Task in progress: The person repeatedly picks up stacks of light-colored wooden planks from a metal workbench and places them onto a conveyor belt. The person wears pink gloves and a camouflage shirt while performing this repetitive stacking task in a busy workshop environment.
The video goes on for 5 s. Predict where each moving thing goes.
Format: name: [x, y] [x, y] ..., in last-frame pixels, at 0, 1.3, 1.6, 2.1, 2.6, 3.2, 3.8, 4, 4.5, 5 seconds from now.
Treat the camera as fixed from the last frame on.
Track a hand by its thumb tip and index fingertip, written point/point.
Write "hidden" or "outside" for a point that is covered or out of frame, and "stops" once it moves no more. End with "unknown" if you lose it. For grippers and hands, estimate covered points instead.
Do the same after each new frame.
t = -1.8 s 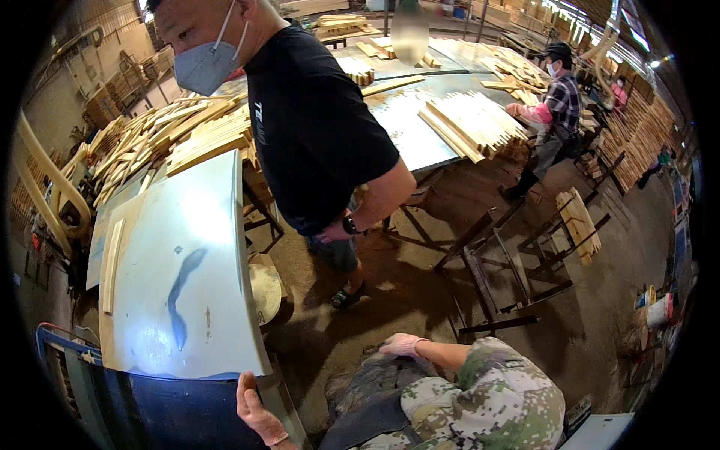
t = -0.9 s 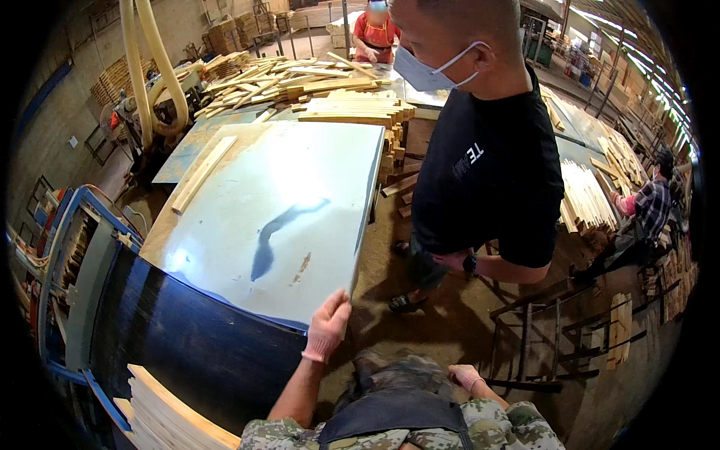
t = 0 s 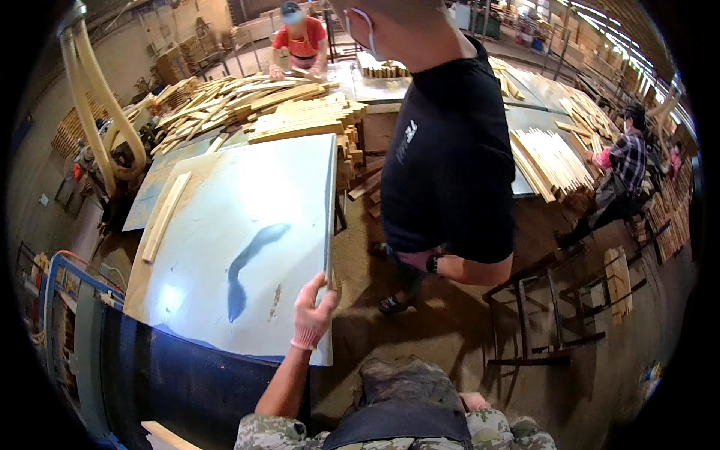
left hand: [331, 293]/[323, 274] [409, 339]/[403, 338] [399, 352]/[395, 357] [514, 249]/[509, 245] [510, 220]/[503, 218] [528, 187]/[520, 190] [535, 199]/[535, 202] [541, 199]/[534, 204] [515, 171]/[507, 177] [499, 166]/[487, 164]
right hand: [456, 396]/[457, 401] [494, 325]/[496, 322] [507, 298]/[506, 296] [515, 243]/[514, 241] [540, 215]/[546, 217] [581, 199]/[577, 211] [584, 192]/[577, 204] [585, 193]/[577, 207] [562, 205]/[557, 213] [558, 172]/[558, 174]

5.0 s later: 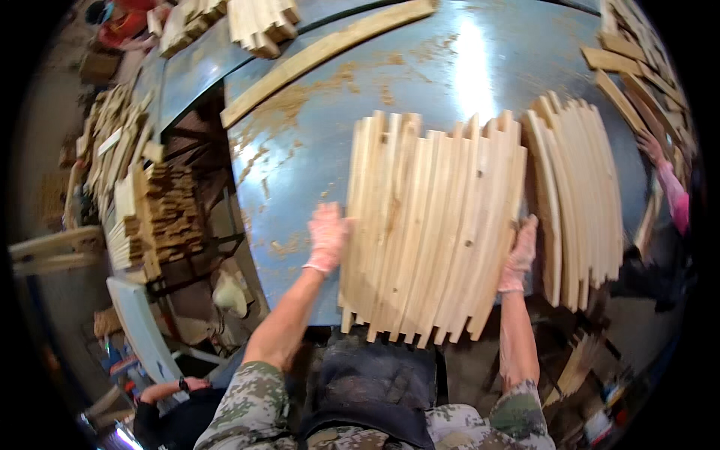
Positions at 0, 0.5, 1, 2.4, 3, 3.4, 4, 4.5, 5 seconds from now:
bundle of light wooden planks: [428, 231] [426, 235] [366, 263] [257, 379] [185, 386] [184, 404] [162, 392] [164, 391] [173, 402]
left hand: [355, 220]/[338, 204] [377, 222]/[377, 212] [318, 266]/[325, 245] [278, 438]/[232, 397] [234, 424]/[227, 411] [223, 439]/[218, 432] [175, 412]/[176, 406] [170, 400]/[174, 395] [177, 410]/[182, 406]
right hand: [526, 233]/[534, 220] [533, 216]/[511, 212] [501, 211]/[479, 208] [409, 221]/[381, 222] [182, 302]/[182, 307] [170, 339]/[176, 344] [140, 337]/[151, 338] [145, 354]/[152, 350] [151, 373]/[157, 369]

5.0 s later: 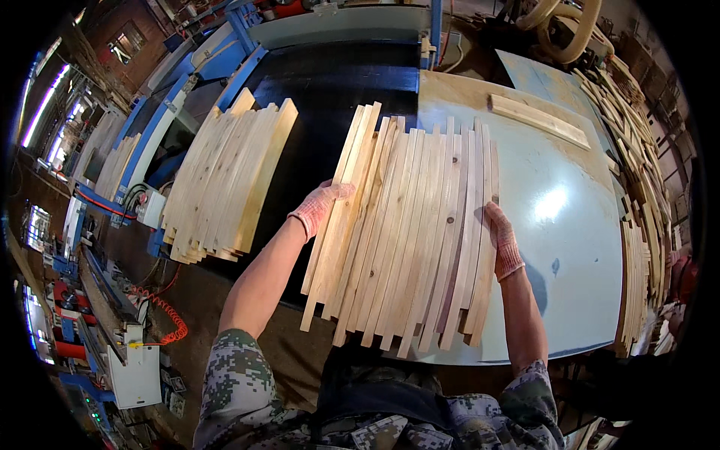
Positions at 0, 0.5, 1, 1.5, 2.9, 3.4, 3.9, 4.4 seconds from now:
bundle of light wooden planks: [405, 231] [368, 211] [361, 209] [348, 201] [364, 71] stops
left hand: [351, 186]/[350, 183] [304, 180]/[287, 165] [276, 201]/[266, 169] [194, 198]/[180, 181] [173, 230]/[177, 216] [205, 271]/[218, 254] [257, 284]/[287, 271] [293, 323]/[326, 322]
right hand: [492, 203]/[480, 200] [429, 175]/[425, 174] [406, 166]/[400, 173] [409, 194]/[413, 192] [427, 178]/[428, 173] [431, 182]/[435, 176] [423, 239]/[432, 227] [389, 356]/[393, 336]

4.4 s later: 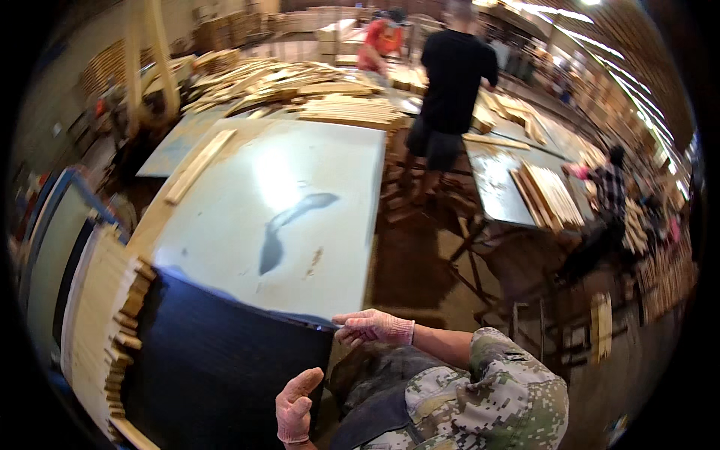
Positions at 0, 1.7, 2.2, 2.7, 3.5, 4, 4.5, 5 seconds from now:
bundle of light wooden planks: [547, 196] [547, 196] [547, 196] [547, 189] [538, 189] [527, 193] [530, 192] [538, 176]
left hand: [305, 397]/[310, 373] [535, 214]/[531, 217] [522, 203]/[517, 208] [513, 208]/[512, 213] [515, 196]/[500, 193] [495, 196]/[484, 192] [508, 187]/[498, 196] [517, 173]/[505, 174]
right hand: [346, 320]/[332, 321] [535, 236]/[528, 238] [544, 221]/[538, 223] [564, 205]/[562, 206] [560, 206]/[559, 214] [557, 210]/[550, 214] [554, 212]/[547, 218] [562, 201]/[555, 202]

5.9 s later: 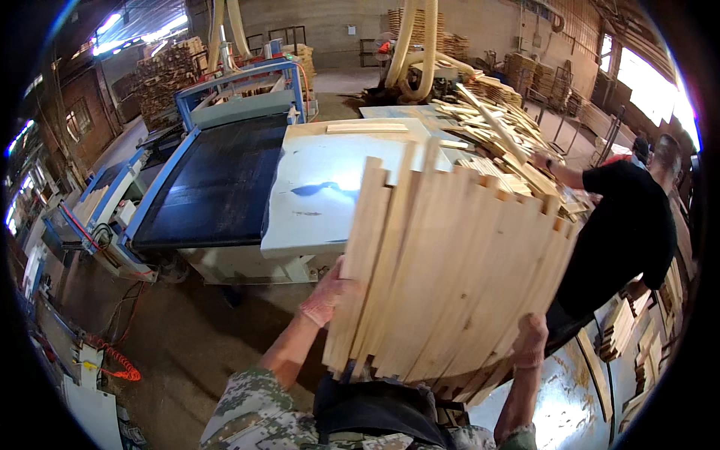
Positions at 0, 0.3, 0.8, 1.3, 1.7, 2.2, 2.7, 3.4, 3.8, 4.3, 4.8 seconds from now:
bundle of light wooden planks: [448, 276] [370, 241] [347, 201] [296, 190] [233, 187] [177, 195] [165, 187] [167, 180] [180, 187] [193, 171] [193, 171]
left hand: [357, 284]/[360, 260] [288, 253]/[296, 246] [293, 201]/[299, 208] [270, 185]/[249, 180] [215, 189]/[197, 183] [165, 193]/[154, 190] [155, 198]/[145, 194] [152, 196]/[147, 199] [150, 199]/[143, 198] [167, 176]/[164, 172] [222, 196]/[233, 194]
right hand: [531, 315]/[526, 312] [447, 250]/[440, 243] [402, 207]/[399, 210] [362, 185]/[361, 188] [287, 179]/[288, 182] [224, 190]/[226, 190] [197, 182]/[207, 190] [192, 200]/[200, 204] [189, 204]/[200, 202] [193, 232]/[194, 242] [293, 335]/[298, 345]

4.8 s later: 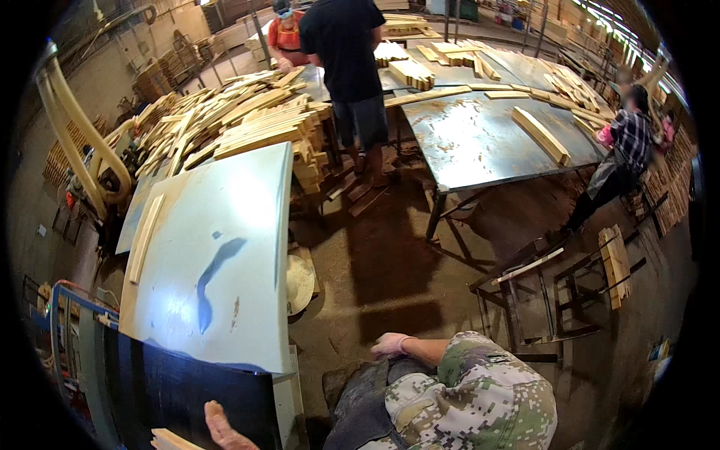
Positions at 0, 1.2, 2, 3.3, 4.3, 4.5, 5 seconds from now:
left hand: [215, 415]/[210, 404] [358, 335]/[351, 325] [275, 339]/[270, 327] [282, 319]/[281, 307] [367, 275]/[365, 266] [405, 245]/[403, 238] [442, 199]/[439, 198]
right hand: [372, 352]/[380, 350] [436, 331]/[438, 339] [419, 345]/[430, 351] [413, 362]/[420, 366] [445, 324]/[448, 333] [462, 295]/[460, 303] [466, 252]/[463, 258]

